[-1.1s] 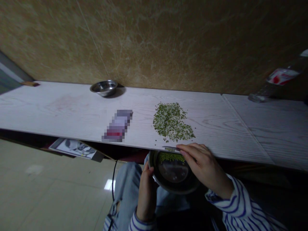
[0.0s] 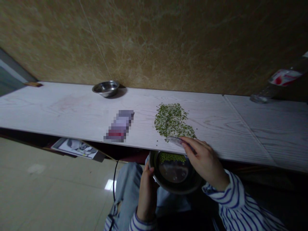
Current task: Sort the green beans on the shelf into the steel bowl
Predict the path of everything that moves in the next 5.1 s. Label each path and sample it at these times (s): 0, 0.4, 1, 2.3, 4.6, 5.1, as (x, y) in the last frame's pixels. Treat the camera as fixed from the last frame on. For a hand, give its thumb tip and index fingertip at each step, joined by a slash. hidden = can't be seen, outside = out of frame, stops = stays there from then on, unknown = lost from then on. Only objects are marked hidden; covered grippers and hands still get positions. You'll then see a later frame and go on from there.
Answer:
large steel bowl: (175, 171) (174, 171) (167, 168) (175, 182) (171, 175) (170, 175)
small knife: (179, 141) (175, 141) (165, 139) (193, 147) (178, 119) (172, 126)
left hand: (153, 165)/(155, 153) (151, 165)/(154, 153) (145, 164)/(148, 153) (151, 180)/(154, 168) (150, 171)/(150, 166) (149, 171)/(151, 164)
right hand: (185, 143)/(179, 139) (182, 142)/(176, 137) (173, 141)/(167, 137) (204, 152)/(195, 146) (183, 121)/(179, 117) (177, 128)/(173, 126)

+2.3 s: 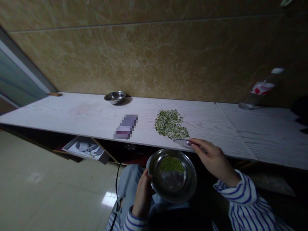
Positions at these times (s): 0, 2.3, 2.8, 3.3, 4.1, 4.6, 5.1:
large steel bowl: (172, 175) (169, 173) (168, 172) (167, 168) stops
small knife: (184, 142) (174, 121) (169, 128) (169, 135) (179, 136) stops
left hand: (150, 172)/(154, 164) (150, 169)/(150, 166) (149, 168)/(151, 164) stops
right hand: (193, 146)/(187, 141) (178, 123)/(175, 120) (173, 128)/(169, 127) (175, 136)/(170, 135) (184, 137)/(180, 136) (187, 138)/(183, 136) (186, 140)/(181, 138)

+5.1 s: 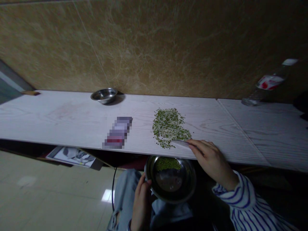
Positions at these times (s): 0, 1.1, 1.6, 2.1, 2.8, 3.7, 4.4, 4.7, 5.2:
large steel bowl: (171, 178) (172, 178) (171, 178) (171, 178) (170, 178) (168, 177) (167, 177) stops
small knife: (183, 144) (182, 150) (182, 147) (179, 147) (177, 147) (171, 146) (166, 150) (164, 154) (168, 145)
right hand: (191, 146)/(185, 143) (190, 153)/(184, 150) (190, 150)/(184, 146) (186, 149)/(181, 146) (184, 149)/(178, 146) (178, 147)/(172, 144) (173, 153)/(167, 149) (172, 157)/(165, 153) (175, 148)/(170, 143)

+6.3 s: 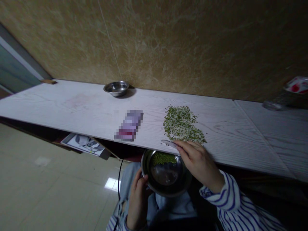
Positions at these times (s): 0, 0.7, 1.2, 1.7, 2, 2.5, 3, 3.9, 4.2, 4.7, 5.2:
large steel bowl: (167, 172) (170, 174) (170, 174) (173, 174) (172, 174) (172, 174) (172, 173) (174, 175) stops
small knife: (171, 144) (177, 142) (176, 133) (186, 123) (177, 127) (166, 128) (164, 130) (170, 134) (178, 138) (183, 136) (187, 138)
right hand: (179, 147)/(173, 143) (185, 145)/(179, 141) (183, 136)/(177, 131) (192, 126)/(187, 123) (183, 128)/(178, 128) (174, 127)/(169, 128) (173, 128)/(167, 129) (179, 133)/(172, 132) (188, 137)/(181, 137) (191, 139)/(185, 136) (197, 143)/(189, 139)

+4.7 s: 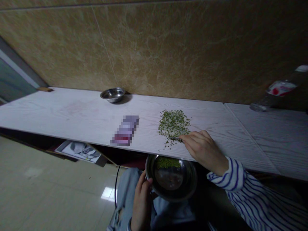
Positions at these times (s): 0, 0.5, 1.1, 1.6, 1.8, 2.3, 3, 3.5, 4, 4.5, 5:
small knife: (177, 139) (181, 141) (180, 144) (174, 143) (172, 142) (163, 146) (174, 147) (184, 146) (185, 134) (175, 141) (186, 147)
right hand: (185, 141)/(179, 139) (190, 145)/(183, 142) (189, 149)/(182, 144) (182, 148)/(175, 144) (180, 147)/(174, 143) (170, 147)/(165, 146) (182, 152)/(176, 147) (191, 152)/(185, 145) (191, 137)/(186, 132) (183, 146)/(176, 141) (194, 151)/(188, 146)

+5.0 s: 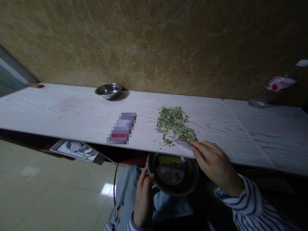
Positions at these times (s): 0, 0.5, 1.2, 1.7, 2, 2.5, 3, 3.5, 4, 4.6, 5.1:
large steel bowl: (173, 173) (173, 173) (171, 172) (171, 171) (171, 172) (168, 171) (164, 169) (173, 172) (173, 173) stops
small knife: (185, 144) (182, 146) (174, 146) (174, 147) (173, 146) (164, 139) (163, 154) (173, 143) (177, 132) (178, 129) (190, 135)
left hand: (152, 171)/(151, 160) (152, 171)/(151, 161) (150, 172)/(149, 161) (150, 171)/(150, 161) (150, 171)/(149, 161) (148, 171)/(147, 160) (144, 169)/(146, 160) (152, 171)/(151, 162) stops
right hand: (193, 148)/(187, 143) (190, 151)/(184, 146) (181, 150)/(175, 144) (183, 151)/(177, 146) (180, 150)/(174, 145) (171, 142)/(165, 138) (172, 154)/(165, 153) (181, 146)/(175, 141) (183, 133)/(177, 128) (184, 132)/(179, 127) (197, 139)/(191, 133)

